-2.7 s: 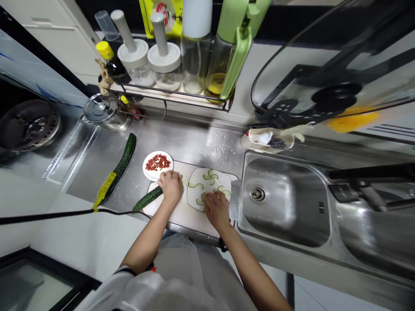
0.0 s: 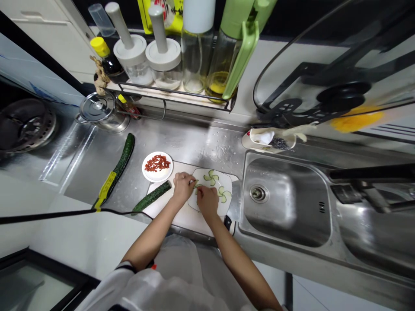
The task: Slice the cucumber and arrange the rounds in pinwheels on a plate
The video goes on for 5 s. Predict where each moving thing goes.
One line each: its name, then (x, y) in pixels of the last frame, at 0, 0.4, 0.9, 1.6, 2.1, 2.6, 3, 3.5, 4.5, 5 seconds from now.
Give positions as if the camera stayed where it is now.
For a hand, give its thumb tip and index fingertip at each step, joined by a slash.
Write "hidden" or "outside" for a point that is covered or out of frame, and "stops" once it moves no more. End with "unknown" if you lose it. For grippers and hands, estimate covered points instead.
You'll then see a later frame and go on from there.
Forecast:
small red goji berry: hidden hidden hidden (151, 170) (156, 173) (197, 188) stops
left hand: (195, 181)/(196, 180) (194, 182)/(195, 178) (173, 176)/(174, 172) (152, 171)/(152, 170) (157, 174)/(159, 173) (195, 190)/(197, 189) (195, 190)/(197, 189) (195, 190)/(197, 189) (155, 176)/(155, 173) (153, 172)/(153, 172)
right hand: (200, 190)/(197, 190) (200, 191)/(197, 189) (202, 195)/(199, 193) (202, 200)/(200, 198) (203, 199)/(201, 198) (204, 196)/(201, 194) (201, 193)/(198, 187) (201, 192)/(198, 186) (203, 194)/(200, 189) (204, 194)/(201, 190)

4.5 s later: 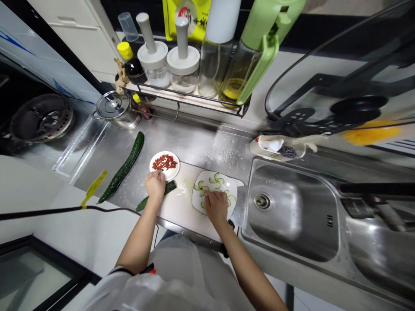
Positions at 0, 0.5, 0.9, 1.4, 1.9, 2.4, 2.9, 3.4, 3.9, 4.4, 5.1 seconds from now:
small red goji berry: hidden (158, 171) (158, 173) (214, 180) stops
left hand: (162, 174)/(162, 172) (159, 171)/(160, 170) (160, 172)/(160, 172) (212, 181)/(213, 181) (217, 181)/(216, 183) (216, 182)/(218, 182) (217, 181)/(218, 182) (215, 182)/(217, 181) (182, 173)/(184, 171) (156, 168)/(154, 169) (163, 171)/(164, 172)
right hand: (208, 196)/(205, 191) (208, 197)/(205, 192) (209, 196)/(206, 193) (220, 193)/(217, 189) (221, 189)/(219, 182) (221, 189)/(219, 182) (220, 189)/(219, 182) (221, 189)/(219, 182) (221, 191)/(219, 185) (216, 194)/(213, 188) (217, 196)/(215, 191)

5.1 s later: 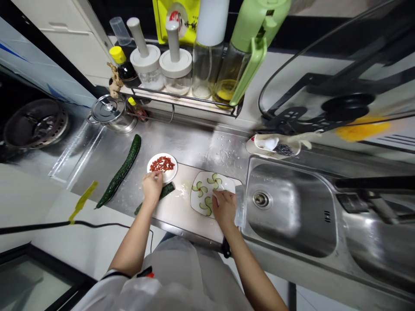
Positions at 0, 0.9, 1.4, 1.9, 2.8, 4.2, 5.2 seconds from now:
small red goji berry: (158, 174) (227, 200) (227, 199) (227, 199) (227, 199) (227, 199) hidden
left hand: (160, 173)/(161, 174) (225, 200)/(225, 201) (225, 200)/(225, 201) (224, 201)/(224, 199) (224, 199)/(224, 198) (222, 199)/(225, 198) (153, 175)/(152, 174)
right hand: (215, 196)/(213, 191) (233, 206)/(229, 200) (230, 205)/(227, 199) (230, 204)/(227, 198) (231, 202)/(228, 198) (231, 202)/(227, 199) (217, 200)/(214, 199)

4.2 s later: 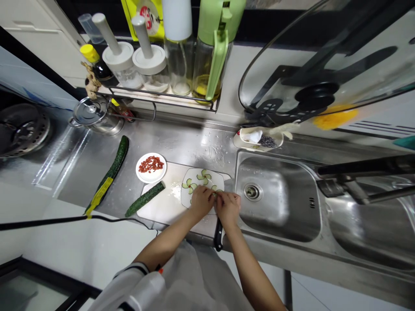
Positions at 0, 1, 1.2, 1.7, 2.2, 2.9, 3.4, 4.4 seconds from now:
small red goji berry: hidden hidden (142, 174) (150, 180) (195, 203) stops
left hand: (211, 194)/(215, 193) (143, 175)/(141, 174) (144, 174)/(142, 173) (152, 179)/(154, 178) (195, 204)/(196, 203) (196, 204)/(197, 203) (196, 204)/(198, 203) (179, 196)/(178, 188)
right hand: (220, 196)/(217, 193) (206, 195)/(203, 194) (206, 196)/(203, 194) (206, 196)/(204, 195) (208, 205)/(205, 203) (203, 208)/(199, 203) (202, 207)/(199, 203) (222, 206)/(224, 197)

